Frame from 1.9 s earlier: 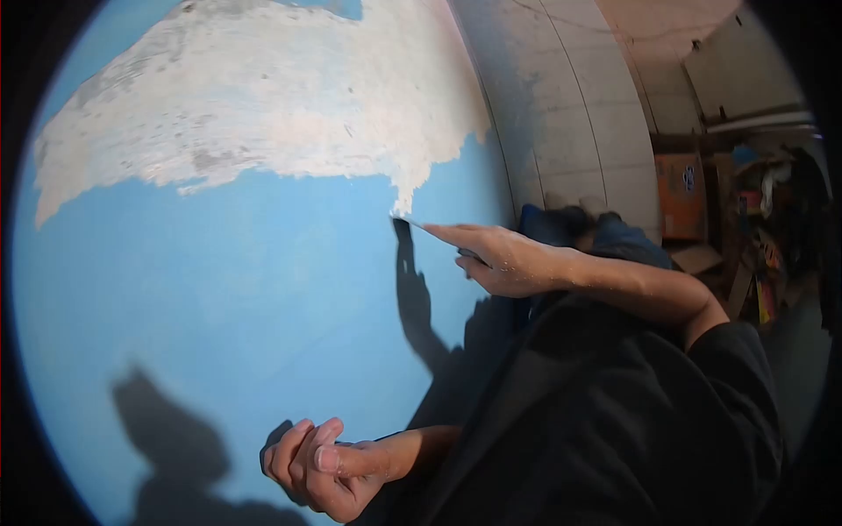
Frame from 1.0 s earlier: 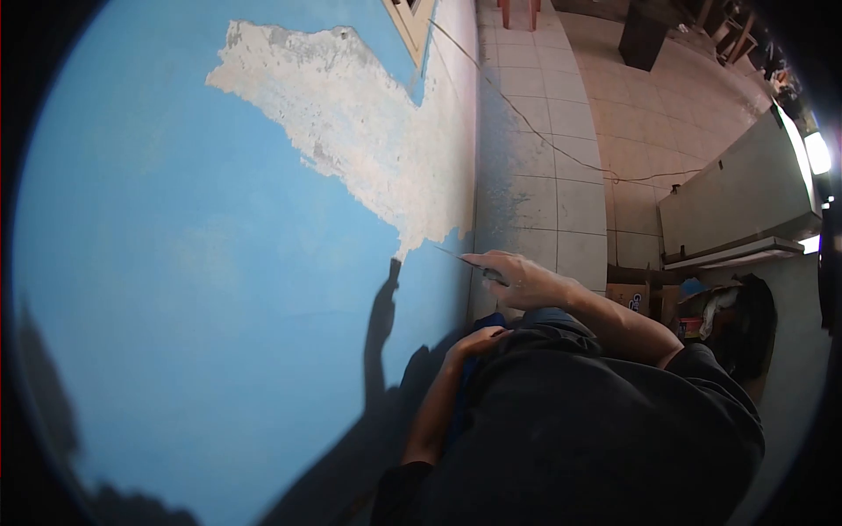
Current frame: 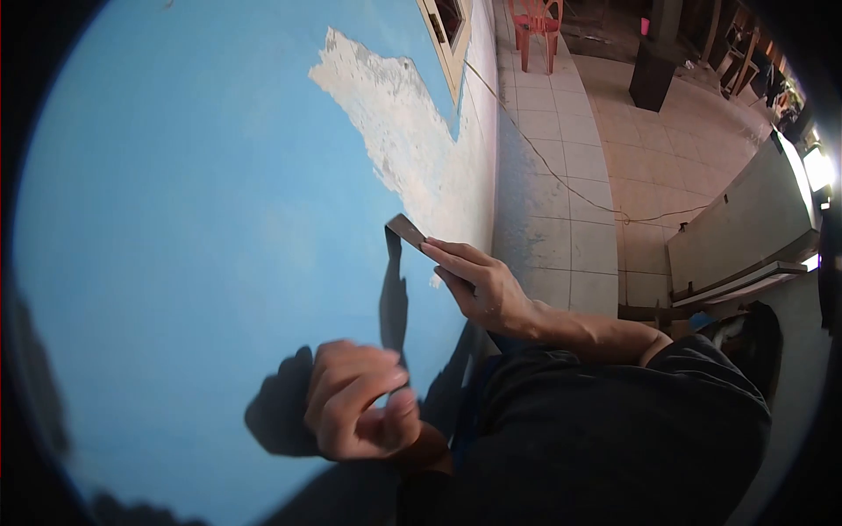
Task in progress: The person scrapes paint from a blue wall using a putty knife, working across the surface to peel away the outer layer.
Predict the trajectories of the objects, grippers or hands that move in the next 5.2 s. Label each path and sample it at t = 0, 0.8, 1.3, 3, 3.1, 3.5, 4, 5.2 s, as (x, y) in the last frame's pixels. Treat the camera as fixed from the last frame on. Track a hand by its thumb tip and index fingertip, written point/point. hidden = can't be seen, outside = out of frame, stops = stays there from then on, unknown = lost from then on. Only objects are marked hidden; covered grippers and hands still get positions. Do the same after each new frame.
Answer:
metal putty knife: (421, 242) (420, 216) (414, 236) hidden hidden hidden hidden (714, 147)
left hand: (405, 384)/(388, 373) (360, 420)/(378, 401) (363, 432)/(382, 414) unknown
right hand: (443, 274)/(425, 244) (438, 253)/(423, 220) (434, 274)/(418, 242) unknown

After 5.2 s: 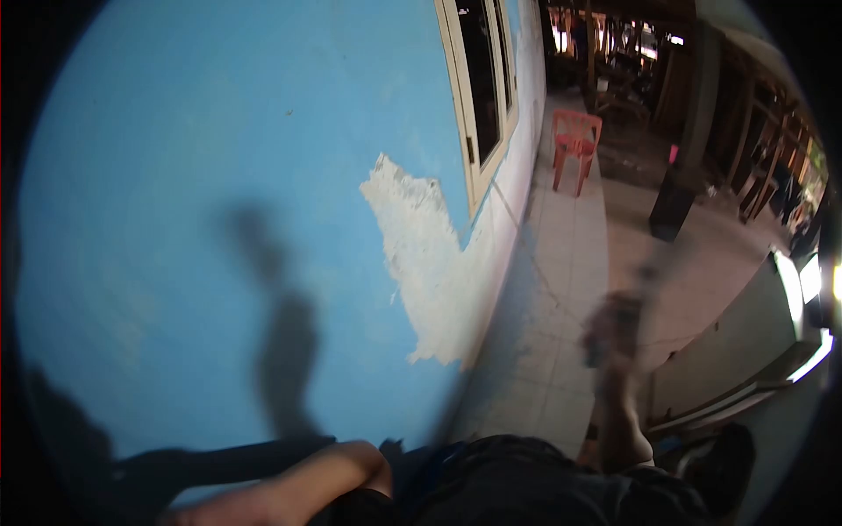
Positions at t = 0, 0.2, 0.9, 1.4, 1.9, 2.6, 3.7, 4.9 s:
metal putty knife: (646, 279) (444, 329) (391, 332) (404, 324) (402, 330) (375, 371) (367, 371) (403, 321)
left hand: outside (232, 465)/(215, 415) (241, 487)/(255, 453) (247, 482)/(264, 449) (323, 413)/(320, 375) (379, 355)/(390, 370) (377, 367)/(382, 367) (251, 479)/(264, 449)
right hand: (562, 324)/(571, 292) (447, 357)/(449, 320) (394, 369)/(395, 333) (408, 355)/(407, 327) (409, 359)/(408, 333) unknown

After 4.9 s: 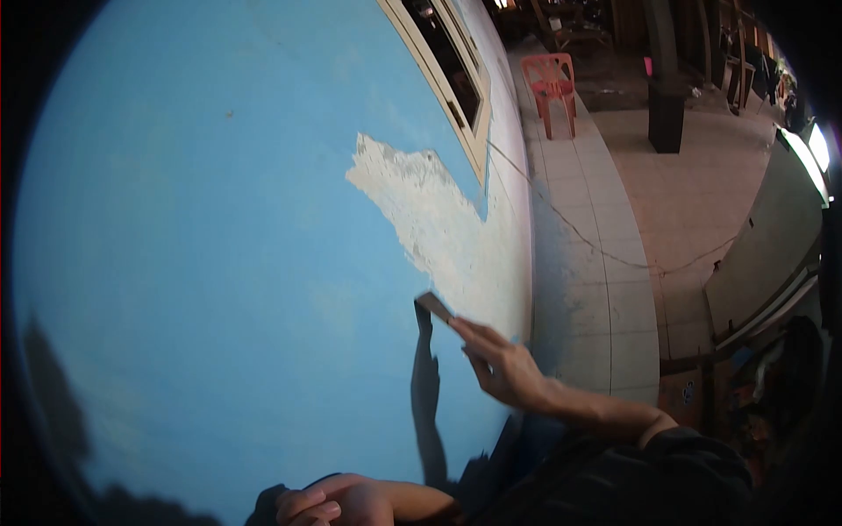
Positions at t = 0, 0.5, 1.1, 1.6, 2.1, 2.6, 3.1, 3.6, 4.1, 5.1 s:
metal putty knife: (447, 317) (445, 339) (450, 303) (454, 334) (454, 300) (452, 324) (452, 312) (446, 301) (444, 324) (446, 323)
left hand: outside outside/(311, 525) outside outside outside outside/(330, 518) outside/(333, 516) outside/(335, 513) outside/(338, 513) outside/(342, 516)
right hand: (468, 356)/(452, 322) (468, 369)/(448, 339) (467, 338)/(454, 310) (472, 356)/(457, 330) (469, 336)/(458, 307) (466, 346)/(453, 318) (469, 337)/(456, 307) (465, 337)/(452, 306) (465, 346)/(449, 316) (460, 345)/(450, 317)

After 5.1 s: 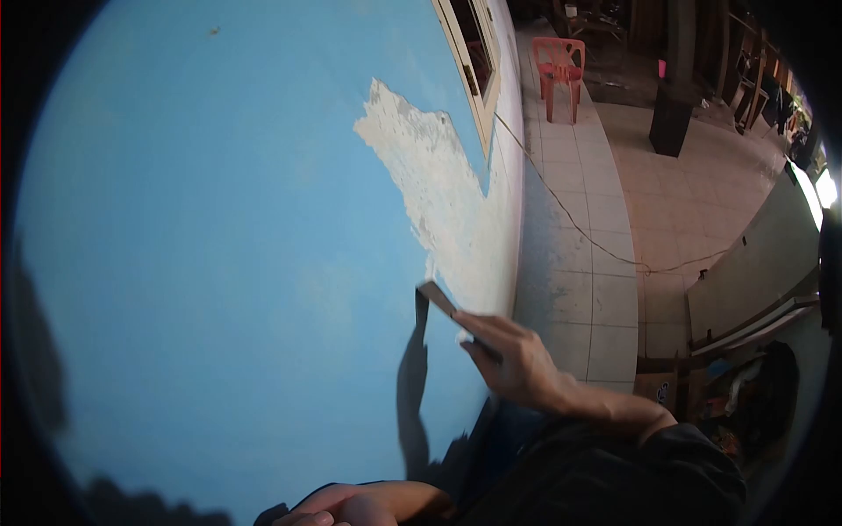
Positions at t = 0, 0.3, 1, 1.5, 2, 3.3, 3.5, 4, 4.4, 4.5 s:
metal putty knife: (451, 312) (451, 283) (448, 273) (446, 320) (446, 301) (443, 288) (443, 257) (454, 296) (456, 309) (455, 294)
right hand: (465, 338)/(457, 306) (468, 326)/(459, 292) (469, 316)/(455, 281) (468, 348)/(451, 316) (468, 334)/(452, 300) (466, 322)/(448, 287) (465, 304)/(450, 268) (473, 333)/(459, 300) (475, 339)/(461, 307) (476, 325)/(462, 291)

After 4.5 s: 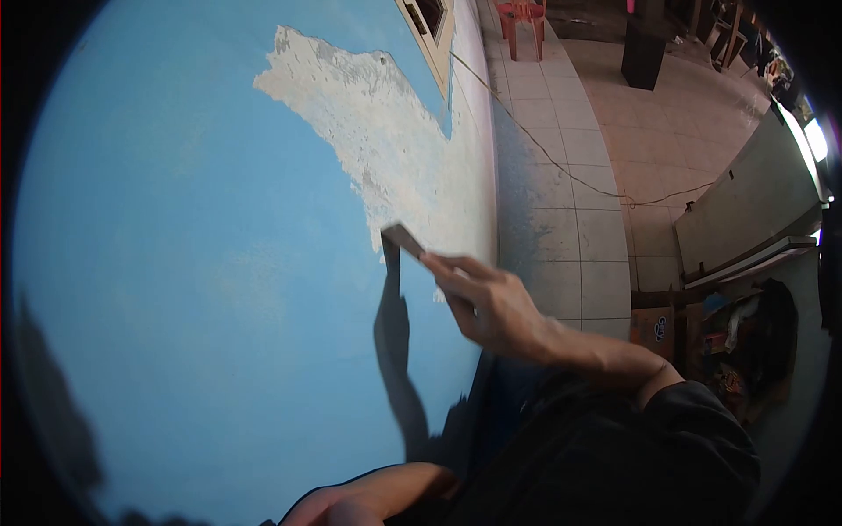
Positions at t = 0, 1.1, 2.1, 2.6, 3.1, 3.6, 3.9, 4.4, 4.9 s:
metal putty knife: (418, 252) (427, 289) (429, 302) (431, 289) (429, 270) (434, 303) (434, 288) (432, 270) (430, 274)
right hand: (448, 285)/(425, 248) (457, 324)/(433, 290) (458, 333)/(435, 300) (458, 325)/(436, 292) (454, 312)/(437, 280) (457, 331)/(439, 301) (456, 314)/(438, 283) (454, 301)/(436, 271) (457, 310)/(434, 278)

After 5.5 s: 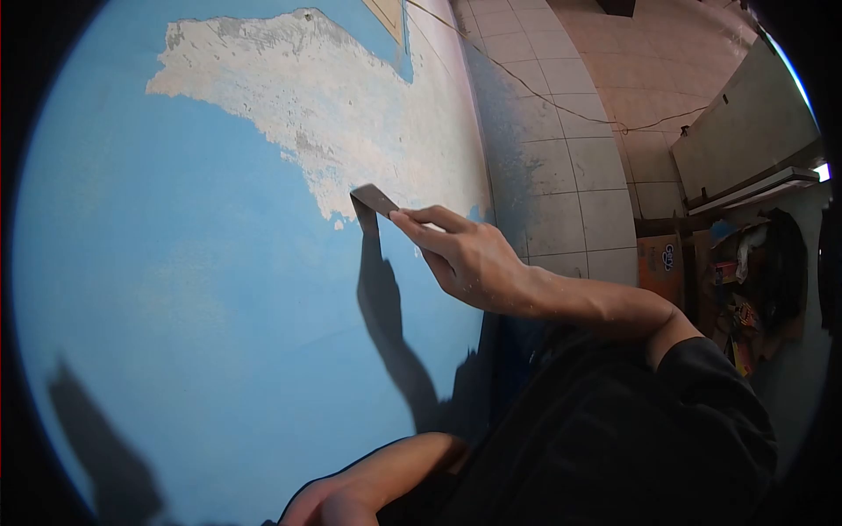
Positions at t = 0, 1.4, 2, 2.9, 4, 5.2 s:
metal putty knife: (391, 210) (400, 200) (389, 201) (404, 239) (412, 268) (416, 274)
right hand: (427, 251)/(397, 216) (434, 239)/(404, 209) (430, 243)/(393, 209) (433, 267)/(405, 229) (447, 299)/(419, 263) (451, 308)/(422, 276)

